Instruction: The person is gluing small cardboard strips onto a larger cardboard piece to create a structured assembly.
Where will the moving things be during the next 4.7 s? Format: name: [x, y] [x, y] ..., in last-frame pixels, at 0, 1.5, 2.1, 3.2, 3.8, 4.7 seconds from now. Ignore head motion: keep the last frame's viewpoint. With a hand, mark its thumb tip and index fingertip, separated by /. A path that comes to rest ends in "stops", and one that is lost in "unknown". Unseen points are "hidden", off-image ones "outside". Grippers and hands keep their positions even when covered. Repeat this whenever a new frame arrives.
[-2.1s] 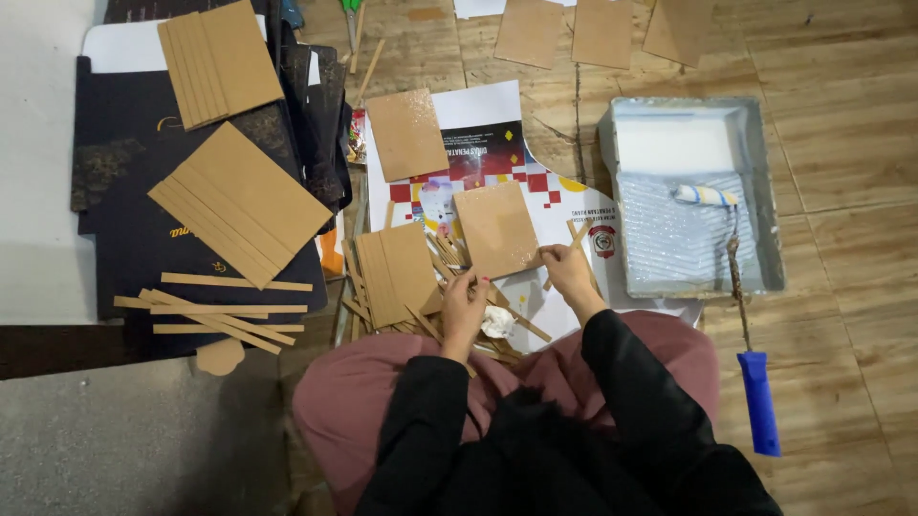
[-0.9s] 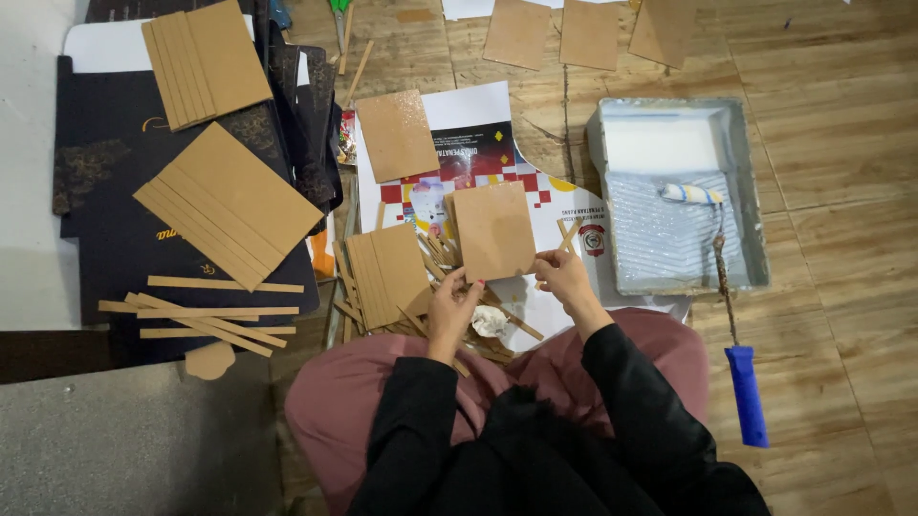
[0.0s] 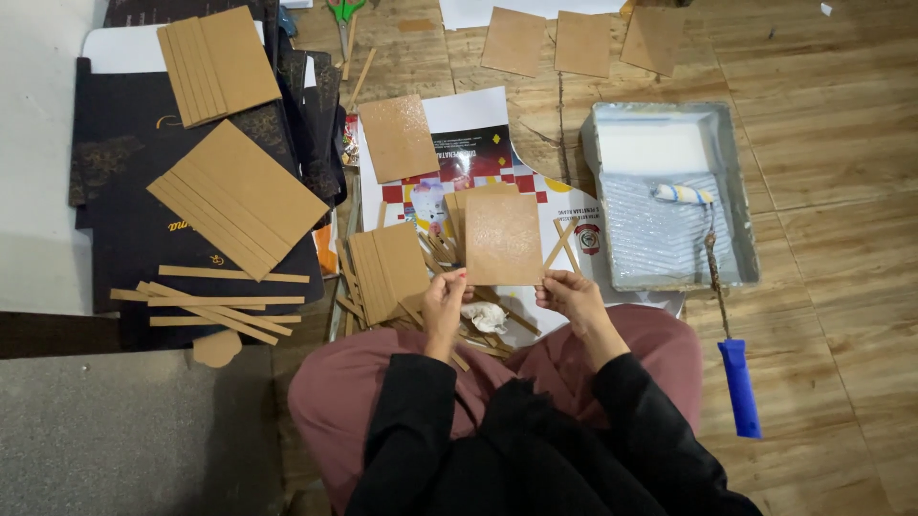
glossy brown cardboard rectangle: [503, 239] [505, 242] [508, 237] [508, 237] [499, 242] [411, 97]
glossy brown cardboard rectangle: [397, 138] [397, 138] [395, 139] [424, 36] stops
left hand: [463, 276]/[463, 271] [419, 241]/[417, 236] [384, 184]/[366, 185] [412, 239]/[402, 224] [495, 295]/[468, 275] [409, 278]/[381, 258]
right hand: [544, 282]/[542, 275] [536, 225]/[525, 211] [437, 172]/[436, 165] [526, 172]/[526, 164] [536, 287]/[539, 280] [488, 149]/[491, 141]

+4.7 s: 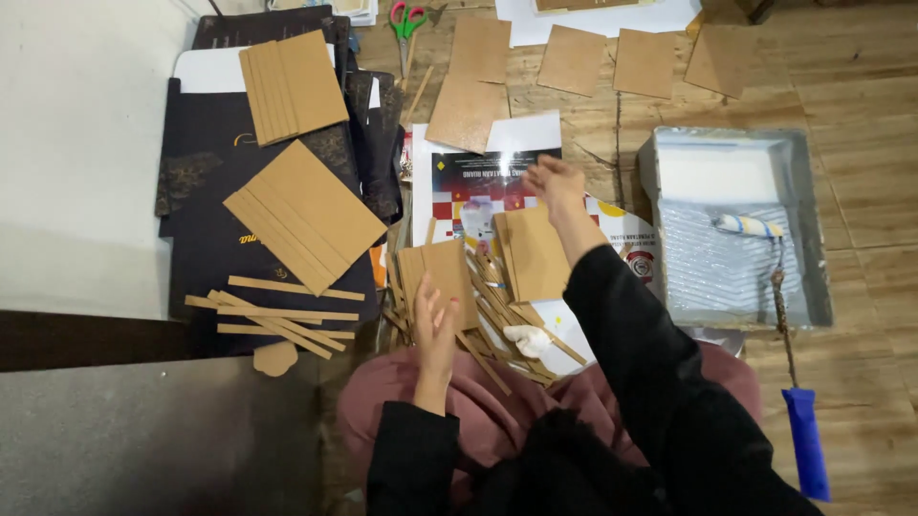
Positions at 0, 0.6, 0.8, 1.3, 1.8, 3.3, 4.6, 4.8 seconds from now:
paint roller with blue handle: [785, 333] [778, 322] [775, 327] [780, 334] [791, 331] [621, 356] [590, 317] [609, 374]
left hand: [456, 299]/[428, 275] [474, 305]/[447, 281] [475, 309]/[451, 285] [477, 318]/[470, 299] [482, 314]/[477, 300] [521, 305]/[512, 311] [462, 285]/[460, 284] [460, 279]/[460, 279]
right hand: [539, 169]/[543, 161] [787, 335]/[788, 322] [780, 385]/[815, 375] [775, 371]/[805, 350] [797, 359]/[801, 321] [650, 409]/[630, 364] [597, 359]/[587, 312] [631, 434]/[614, 379]

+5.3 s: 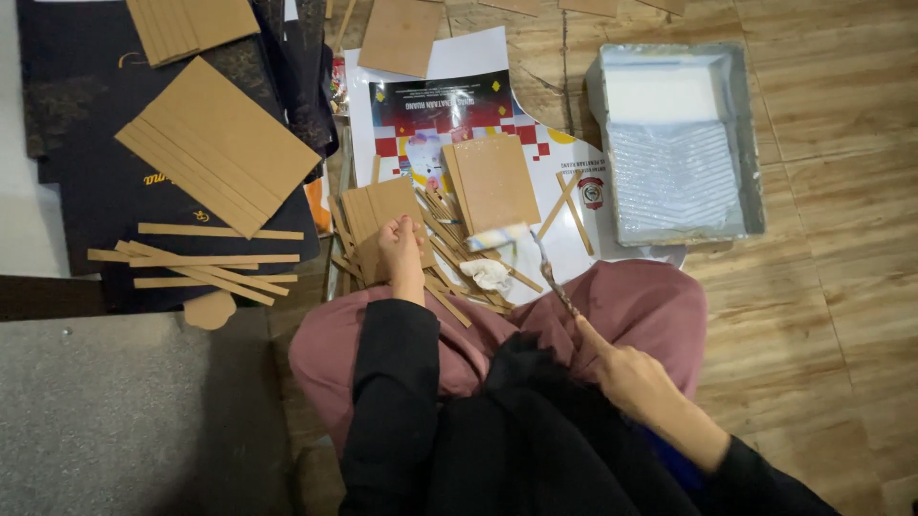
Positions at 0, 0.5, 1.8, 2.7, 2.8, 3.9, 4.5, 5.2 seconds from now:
paint roller with blue handle: [574, 312] [572, 255] [596, 322] [568, 219] [568, 259] [542, 222] [693, 266] [723, 253]
left hand: [406, 220]/[407, 220] [407, 221]/[406, 220] [408, 220]/[406, 218] [406, 220]/[402, 219] [407, 220]/[404, 219] [402, 222]/[398, 220] [408, 223]/[408, 220] [474, 233]/[463, 226]
right hand: [603, 367]/[582, 318] [591, 294]/[573, 256] [628, 373]/[604, 328] [584, 259]/[569, 221] [587, 296]/[568, 253] [554, 256]/[538, 220] [709, 304]/[708, 270] [660, 243]/[661, 228]

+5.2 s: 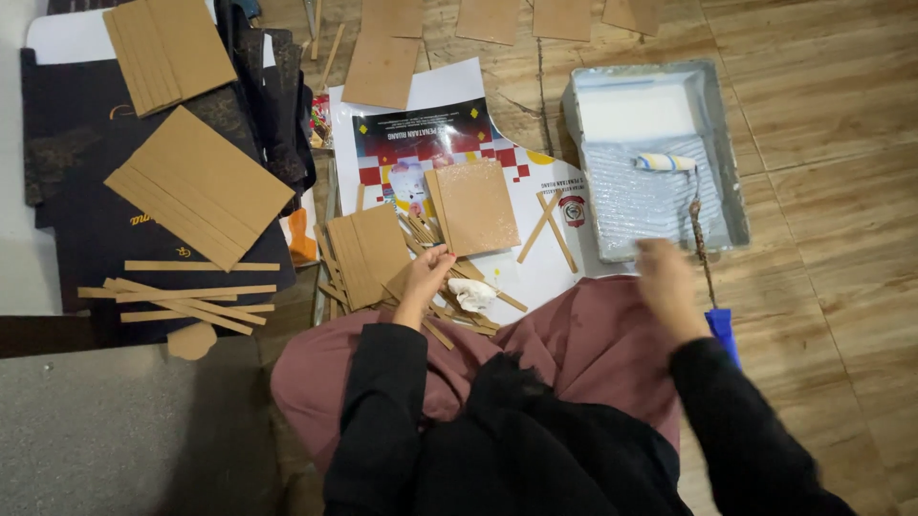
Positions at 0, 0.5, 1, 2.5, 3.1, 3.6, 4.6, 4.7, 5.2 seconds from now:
plain brown cardboard rectangle: [478, 206] [476, 208] [485, 150] [461, 86] stops
paint roller with blue handle: [707, 269] [707, 269] [707, 269] [707, 269] [707, 269] [705, 269] [706, 252] [693, 250] [673, 247]
left hand: [454, 257]/[445, 249] [459, 260]/[445, 250] [448, 242]/[433, 222] [410, 258]/[406, 258] [413, 259]/[414, 250] [413, 258]/[420, 272] [455, 266]/[446, 259] [456, 267]/[445, 258] [406, 246]/[404, 235]
right hand: [640, 259]/[640, 245] [524, 244]/[520, 240] [529, 193]/[526, 190] [654, 295]/[677, 270] [647, 298]/[672, 273] [724, 293]/[750, 280] [717, 284]/[710, 253] [703, 273]/[695, 243] [691, 274]/[690, 235]

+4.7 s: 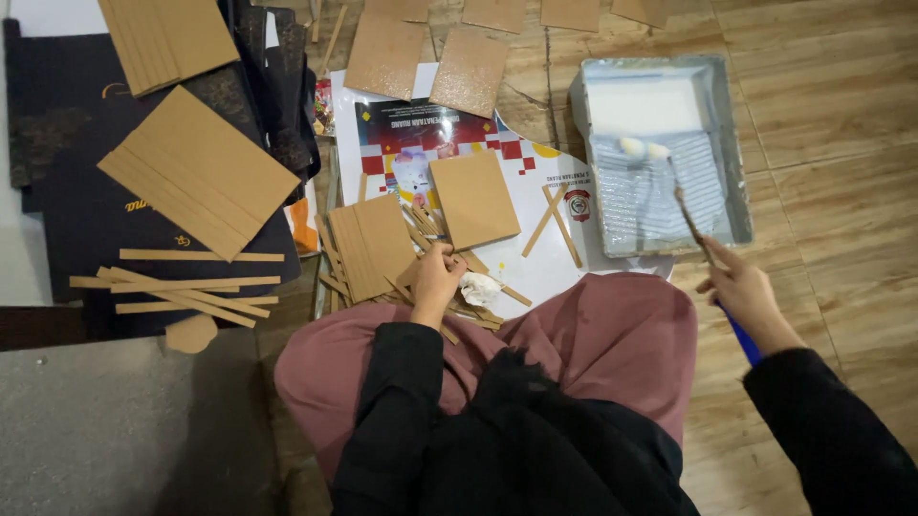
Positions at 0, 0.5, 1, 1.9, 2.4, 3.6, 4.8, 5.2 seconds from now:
paint roller with blue handle: [703, 247] [682, 242] stops
small scored cardboard stack: [373, 247] [373, 247] [376, 246] [383, 220] [483, 178] [478, 202] [485, 225] [411, 235]
left hand: [463, 260]/[451, 250] [413, 237]/[410, 226] [344, 260]/[345, 262] [336, 252]/[326, 252] [407, 261]/[398, 250] [372, 275]/[348, 253] [466, 273]/[452, 245] [362, 248]/[339, 237]
right hand: [713, 270]/[705, 240] [699, 271]/[699, 231] [441, 261]/[438, 252] [429, 245]/[428, 242] [520, 210]/[520, 206] [521, 223]/[523, 215] [519, 259]/[524, 252] [451, 261]/[456, 251]

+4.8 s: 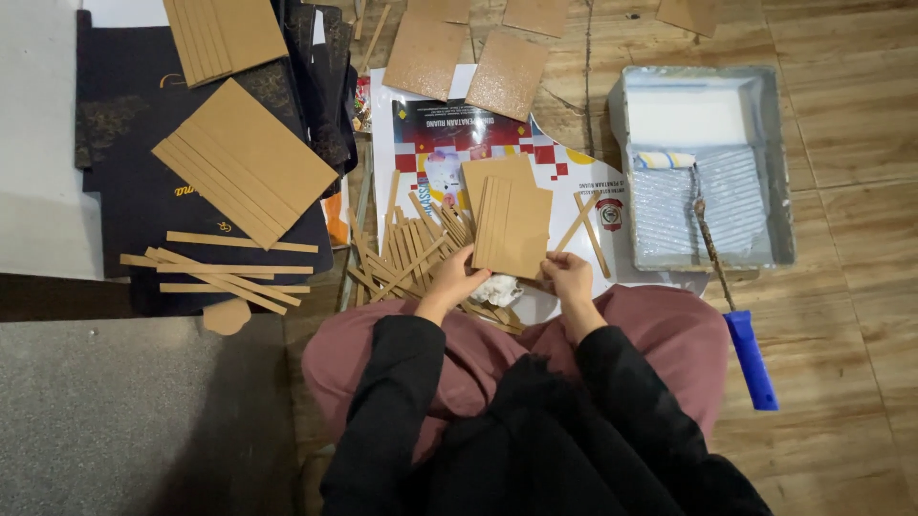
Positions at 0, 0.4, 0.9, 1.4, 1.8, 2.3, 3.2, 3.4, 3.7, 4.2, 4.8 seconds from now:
plain brown cardboard rectangle: [506, 75] [506, 75] [506, 75] [506, 75] [506, 75] [512, 75] [605, 2] stops
small scored cardboard stack: [512, 226] [437, 231] [390, 239] stops
left hand: [490, 272]/[478, 244] [390, 240]/[368, 228] [410, 230]/[383, 207] [410, 210]/[388, 188] [409, 199]/[392, 176] [409, 193]/[394, 173] [414, 198]/[396, 177] [424, 202]/[411, 189] [448, 216]/[439, 225] [458, 250]/[447, 260] [463, 273]/[448, 289]
right hand: [544, 263]/[549, 255] [476, 260]/[480, 251] [443, 256]/[434, 250] [528, 141]/[526, 143] [550, 109]/[545, 118] [537, 100]/[540, 104] [663, 67]/[666, 53] [615, 139]/[615, 124] [675, 231]/[676, 211] [780, 345]/[789, 333] [816, 362]/[824, 350]

